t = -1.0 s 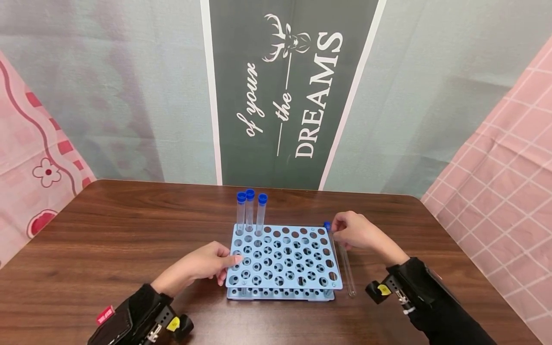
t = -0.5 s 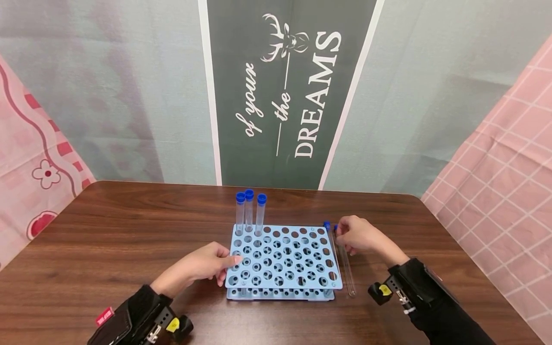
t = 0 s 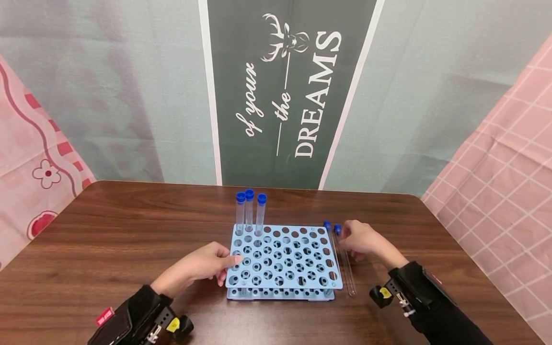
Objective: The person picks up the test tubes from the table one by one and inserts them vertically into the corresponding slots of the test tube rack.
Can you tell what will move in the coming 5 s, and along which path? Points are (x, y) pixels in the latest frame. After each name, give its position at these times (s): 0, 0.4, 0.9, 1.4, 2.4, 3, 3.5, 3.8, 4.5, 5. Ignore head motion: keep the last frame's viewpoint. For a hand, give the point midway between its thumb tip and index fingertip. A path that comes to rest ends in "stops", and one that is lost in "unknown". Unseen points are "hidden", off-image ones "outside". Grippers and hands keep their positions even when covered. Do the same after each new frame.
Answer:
clear test tube with blue cap: (345, 262) (345, 262) (344, 261) (345, 261) (348, 261) (348, 261) (351, 259) (353, 256) (352, 248) (355, 245)
right hand: (348, 246) (349, 251) (350, 255) (350, 257) (351, 257) (352, 258) (354, 254) (355, 252) (355, 249) (358, 245)

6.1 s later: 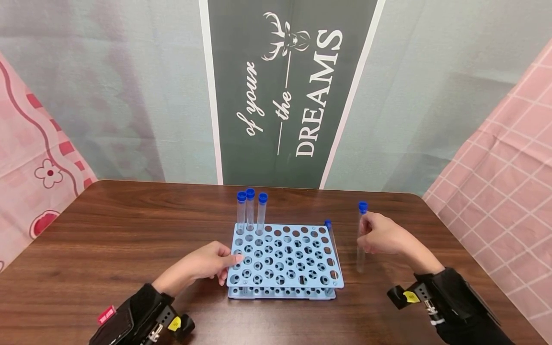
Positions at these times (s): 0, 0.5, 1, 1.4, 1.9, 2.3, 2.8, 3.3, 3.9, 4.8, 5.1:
clear test tube with blue cap: (361, 237) (362, 235) (363, 234) (364, 232) (363, 226) (358, 220) (353, 214) (346, 209) (334, 202) (313, 203) (305, 204)
right hand: (369, 240) (369, 241) (369, 241) (369, 237) (367, 231) (362, 224) (356, 219) (352, 214) (337, 210) (315, 210) (308, 211)

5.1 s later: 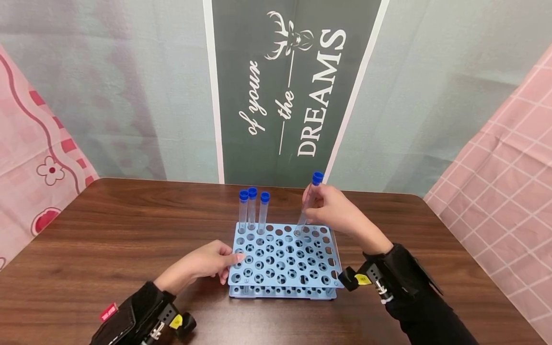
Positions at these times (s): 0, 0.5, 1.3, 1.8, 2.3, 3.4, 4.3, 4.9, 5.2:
clear test tube with blue cap: (307, 204) (299, 205) (286, 204) (283, 202) (280, 201) (275, 206) (271, 216) stops
right hand: (311, 211) (302, 211) (289, 210) (286, 208) (282, 206) (278, 211) (275, 216) stops

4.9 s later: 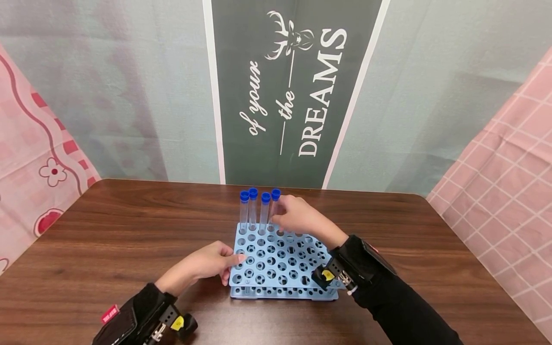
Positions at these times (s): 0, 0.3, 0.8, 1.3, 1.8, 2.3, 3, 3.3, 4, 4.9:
right hand: (276, 219) (277, 220) (289, 223) (297, 225) (304, 225) (313, 226) (326, 226) (332, 225) (339, 231) (342, 244)

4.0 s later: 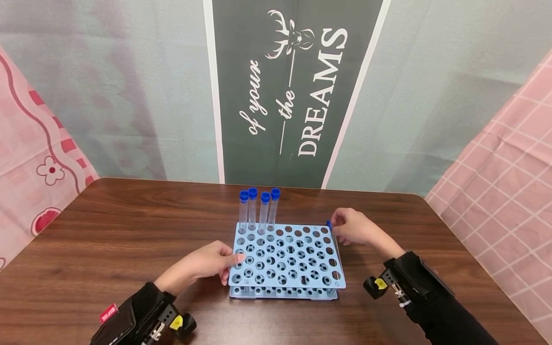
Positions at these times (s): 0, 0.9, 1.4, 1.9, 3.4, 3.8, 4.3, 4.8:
clear test tube with blue cap: (337, 253) (338, 254) (338, 254) (338, 255) (342, 251) (344, 246) (348, 241) (350, 236)
right hand: (338, 231) (342, 244) (344, 247) (344, 250) (344, 246) (347, 243) (350, 237) (354, 232)

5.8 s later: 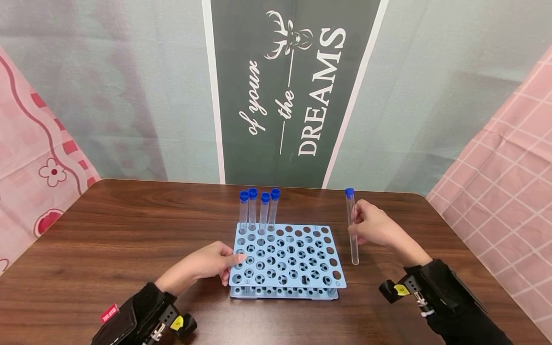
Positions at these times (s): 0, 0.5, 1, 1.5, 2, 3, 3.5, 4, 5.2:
clear test tube with blue cap: (353, 227) (353, 221) (352, 216) (351, 210) (345, 206) (330, 204) (321, 204) (316, 206) (299, 205)
right hand: (358, 226) (359, 221) (359, 217) (358, 212) (353, 208) (337, 207) (327, 208) (321, 209) (304, 209)

